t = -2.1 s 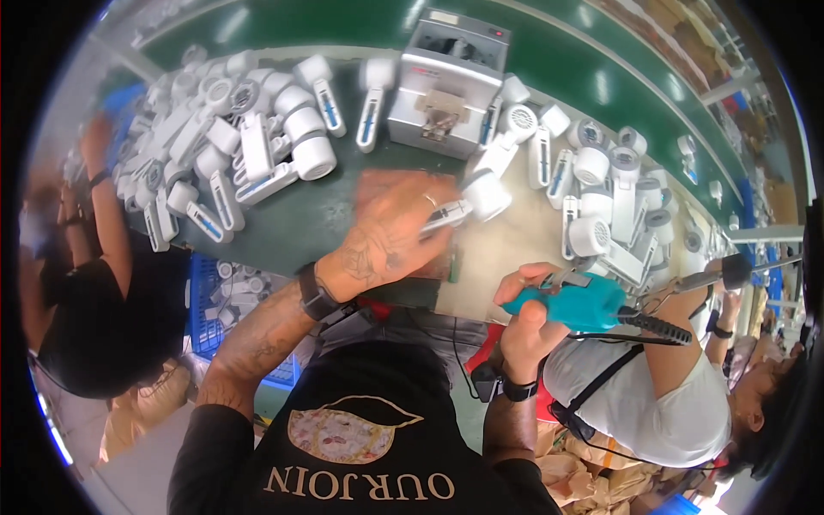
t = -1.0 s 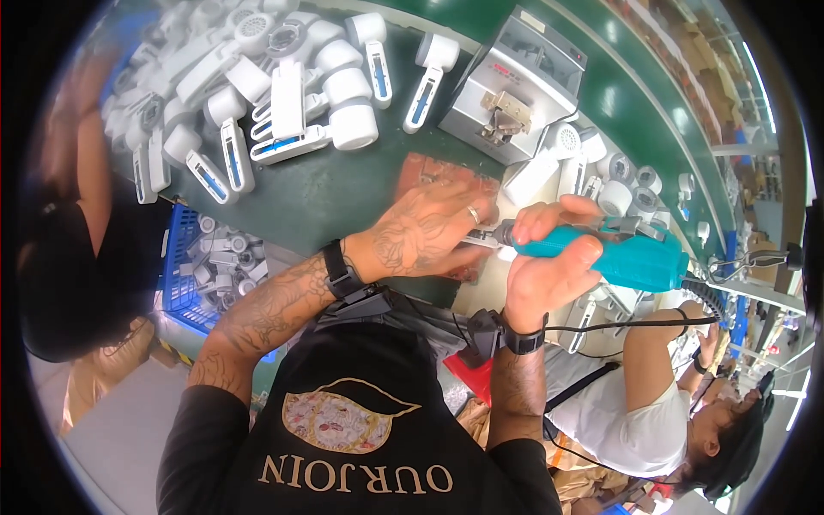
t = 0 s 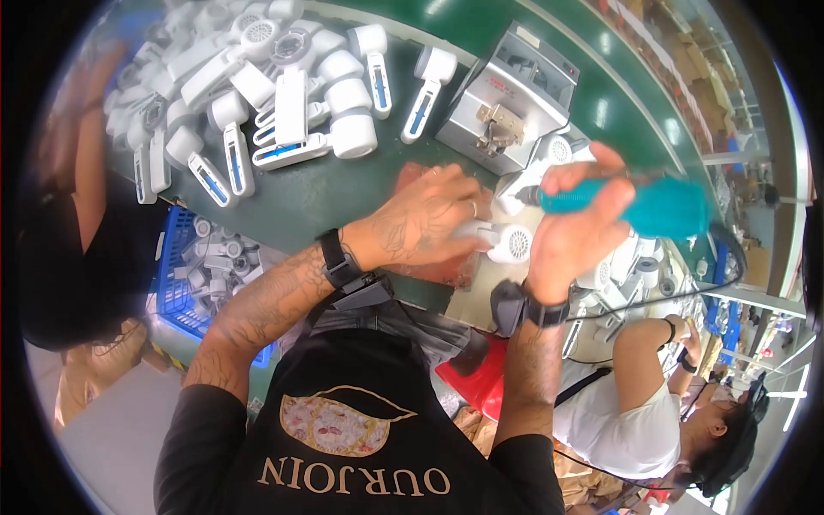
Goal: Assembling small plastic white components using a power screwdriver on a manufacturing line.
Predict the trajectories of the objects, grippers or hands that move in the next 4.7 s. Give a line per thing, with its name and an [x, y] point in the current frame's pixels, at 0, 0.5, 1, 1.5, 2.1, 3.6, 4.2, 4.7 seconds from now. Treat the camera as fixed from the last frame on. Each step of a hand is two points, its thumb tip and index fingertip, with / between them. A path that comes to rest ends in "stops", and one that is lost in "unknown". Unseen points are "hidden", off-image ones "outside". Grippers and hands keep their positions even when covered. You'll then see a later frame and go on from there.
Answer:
teal electric screwdriver: [624, 205] [577, 111] [590, 206] [580, 197] [578, 114] [582, 238] [605, 371] [582, 401]
white plastic handheld fan: [489, 237] [472, 226] [479, 231] [478, 231] [467, 228] [477, 229] [311, 113] hidden
left hand: [476, 246]/[476, 219] [473, 246]/[481, 210] [474, 243]/[481, 210] [472, 241]/[480, 208] [467, 237]/[480, 206] [469, 236]/[488, 206] [307, 152]/[290, 120] [262, 50]/[266, 25]
right hand: [630, 184]/[586, 148] [549, 93]/[524, 96] [569, 184]/[545, 172] [556, 177]/[533, 184] [555, 89]/[530, 96] [555, 222]/[534, 217] [620, 381]/[590, 330] [545, 416]/[540, 361]

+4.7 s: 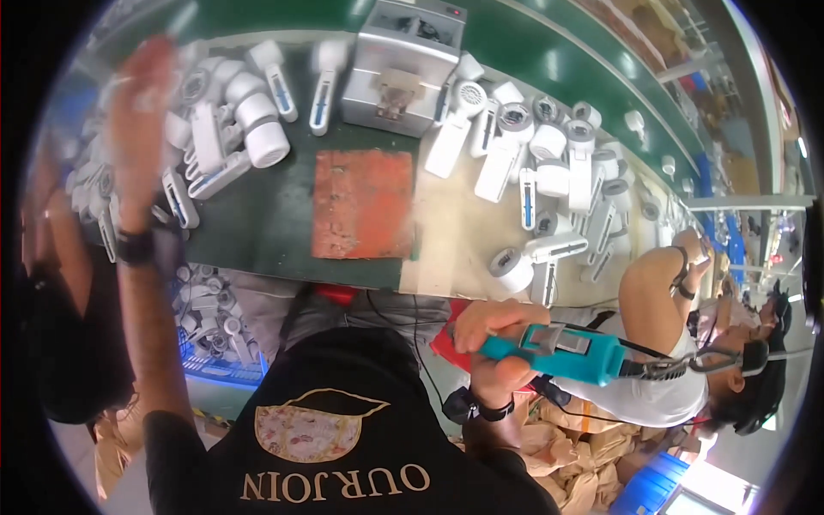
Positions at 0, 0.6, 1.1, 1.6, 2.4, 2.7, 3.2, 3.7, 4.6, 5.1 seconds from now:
teal electric screwdriver: [556, 351] [579, 392] [552, 332] [569, 248] [487, 84] [500, 123] [492, 129] [469, 38] [500, 159] [499, 162]
white plastic handheld fan: [536, 255] [533, 274] [408, 195] [419, 202] [392, 184] [393, 187] [396, 185] [381, 186] stops
left hand: [171, 97]/[169, 75] [546, 247]/[542, 220] [367, 209]/[379, 177] [404, 203]/[406, 182] [407, 206]/[409, 168] [408, 208]/[409, 171] [410, 208]/[406, 175] [402, 204]/[406, 172] [402, 206]/[403, 172] [399, 214]/[404, 177]
right hand: [512, 377]/[498, 316] [549, 418]/[533, 352] [522, 359]/[497, 298] [561, 250]/[510, 200] [449, 63]/[429, 73] [465, 103]/[449, 105] [461, 117]/[444, 135] [438, 25]/[422, 41] [468, 141]/[454, 143] [473, 158]/[460, 157]

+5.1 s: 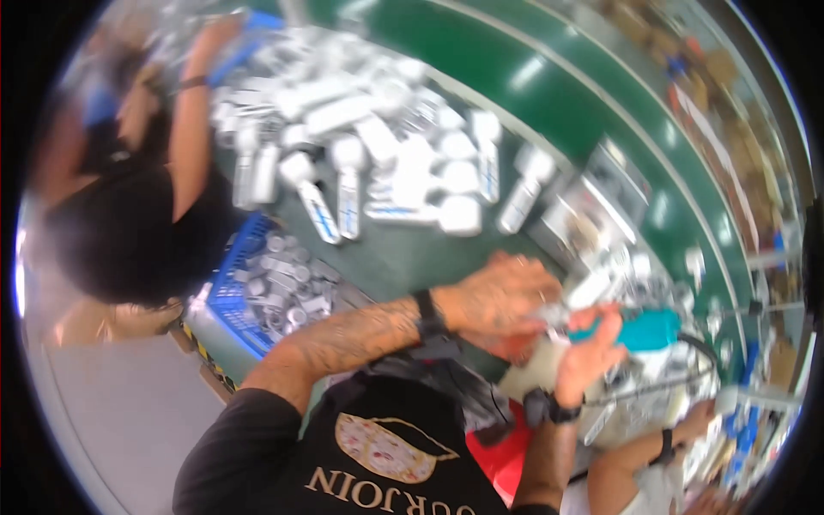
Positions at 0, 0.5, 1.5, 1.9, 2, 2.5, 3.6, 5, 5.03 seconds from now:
teal electric screwdriver: [627, 331] [625, 445] [596, 450] [623, 399] [635, 401] [635, 367] [665, 325] [640, 316] [641, 316]
white plastic handheld fan: hidden hidden [640, 295] [560, 338] [553, 341] [544, 339] [555, 323] stops
left hand: [537, 329]/[556, 304] [299, 103]/[302, 80] [631, 310]/[624, 287] [542, 342]/[557, 329] [537, 342]/[553, 330] [536, 344]/[550, 325] [542, 332]/[551, 308] [543, 331]/[557, 302] [543, 330]/[556, 301]
right hand: [613, 320]/[603, 312] [624, 444]/[607, 400] [572, 462]/[573, 415] [619, 407]/[607, 365] [632, 404]/[616, 358] [636, 370]/[615, 319] [669, 313]/[644, 275] [626, 301]/[608, 293] [626, 301]/[608, 294]

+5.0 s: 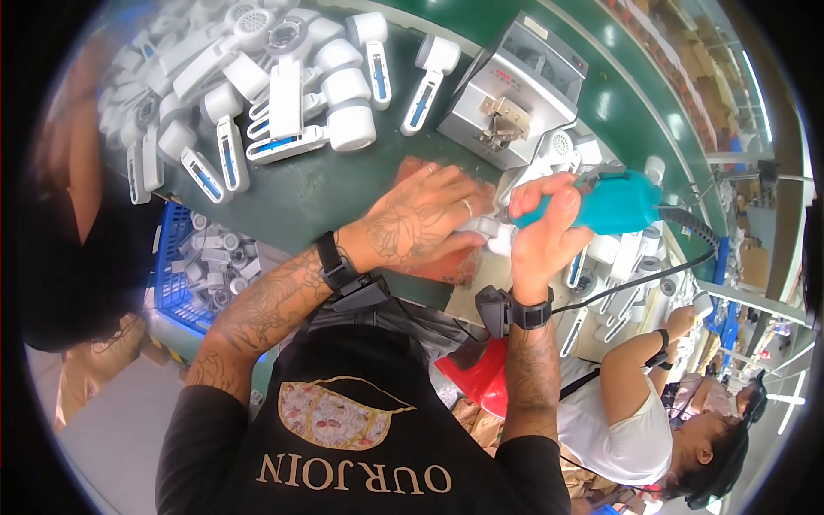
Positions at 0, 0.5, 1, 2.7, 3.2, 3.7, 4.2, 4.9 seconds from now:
teal electric screwdriver: [592, 206] [595, 114] [606, 229] [582, 365] [579, 386] [572, 313] [597, 293] [593, 282]
white plastic handheld fan: hidden hidden hidden [604, 184] [589, 145] [499, 254] [473, 257] [472, 258]
left hand: [476, 240]/[484, 204] [475, 241]/[484, 205] [471, 229]/[489, 204] [532, 130]/[529, 111] [584, 182]/[590, 151] [473, 248]/[497, 232] [468, 262]/[479, 236] [464, 263]/[461, 241]
right hand: [569, 189]/[544, 185] [577, 85]/[551, 84] [596, 212]/[563, 185] [570, 385]/[549, 320] [559, 406]/[548, 340] [557, 312]/[539, 269] [607, 302]/[566, 227] [580, 288]/[551, 219]

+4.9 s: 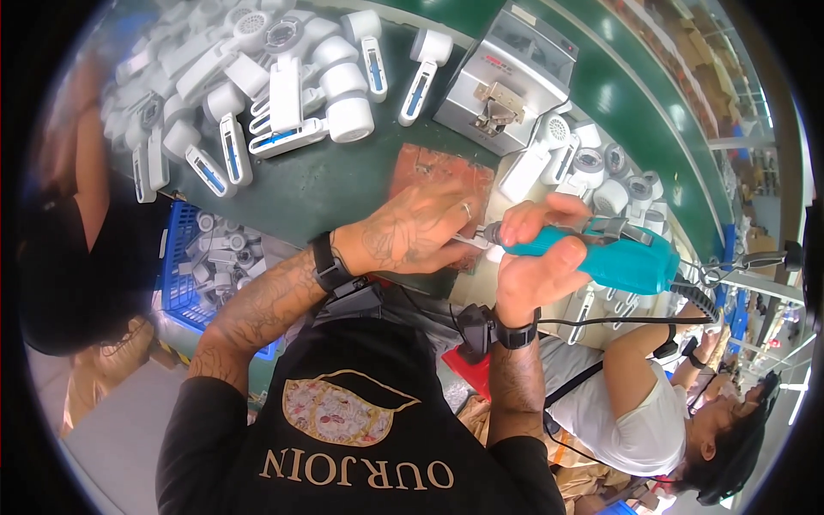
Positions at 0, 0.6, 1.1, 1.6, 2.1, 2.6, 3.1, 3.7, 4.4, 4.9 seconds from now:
teal electric screwdriver: [595, 254] [592, 255] [614, 235] [575, 81] [598, 171] [584, 168] [576, 84] [597, 207] [598, 230] [591, 310]
white plastic handheld fan: [474, 241] [473, 241] [481, 220] [472, 205] [483, 205] [483, 205] [470, 203] [484, 204] [469, 228] hidden
left hand: [466, 247]/[461, 224] [467, 255]/[462, 229] [469, 232]/[471, 200] [479, 220]/[489, 178] [477, 220]/[487, 174] [477, 217]/[481, 177] [477, 217]/[487, 179] [469, 212]/[484, 178] [445, 250]/[464, 222] [125, 86]/[124, 67]
right hand: [581, 257]/[549, 194] [573, 257]/[548, 195] [617, 237]/[575, 171] [552, 56]/[530, 60] [580, 145]/[554, 132] [562, 146]/[533, 165] [556, 57]/[529, 64] [576, 186]/[550, 169] [603, 215]/[563, 194] [578, 320]/[552, 267]

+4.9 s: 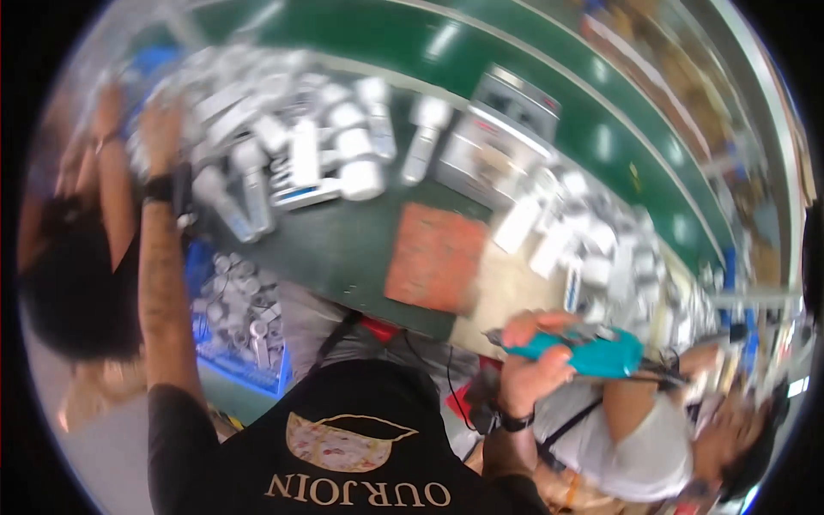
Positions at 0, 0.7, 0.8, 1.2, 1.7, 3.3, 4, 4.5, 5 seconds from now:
teal electric screwdriver: [577, 350] [575, 406] [577, 398] [577, 350] [583, 292] [596, 251] [567, 167] [577, 227] [573, 210]
white plastic handheld fan: [558, 241] [574, 232] [581, 242] [499, 277] [478, 286] [480, 276] [475, 256] [483, 259] [483, 258]
left hand: [171, 113]/[170, 93] [569, 250]/[565, 221] [572, 250]/[568, 229] [477, 287]/[491, 259] [477, 294]/[483, 268] [475, 280]/[478, 252] [473, 272]/[482, 237] stops
right hand: [562, 357]/[544, 314] [550, 416]/[544, 366] [552, 410]/[544, 360] [551, 355]/[539, 313] [584, 295]/[551, 242] [600, 241]/[561, 200] [545, 153]/[523, 158] [558, 207]/[538, 209] [553, 193]/[531, 198]

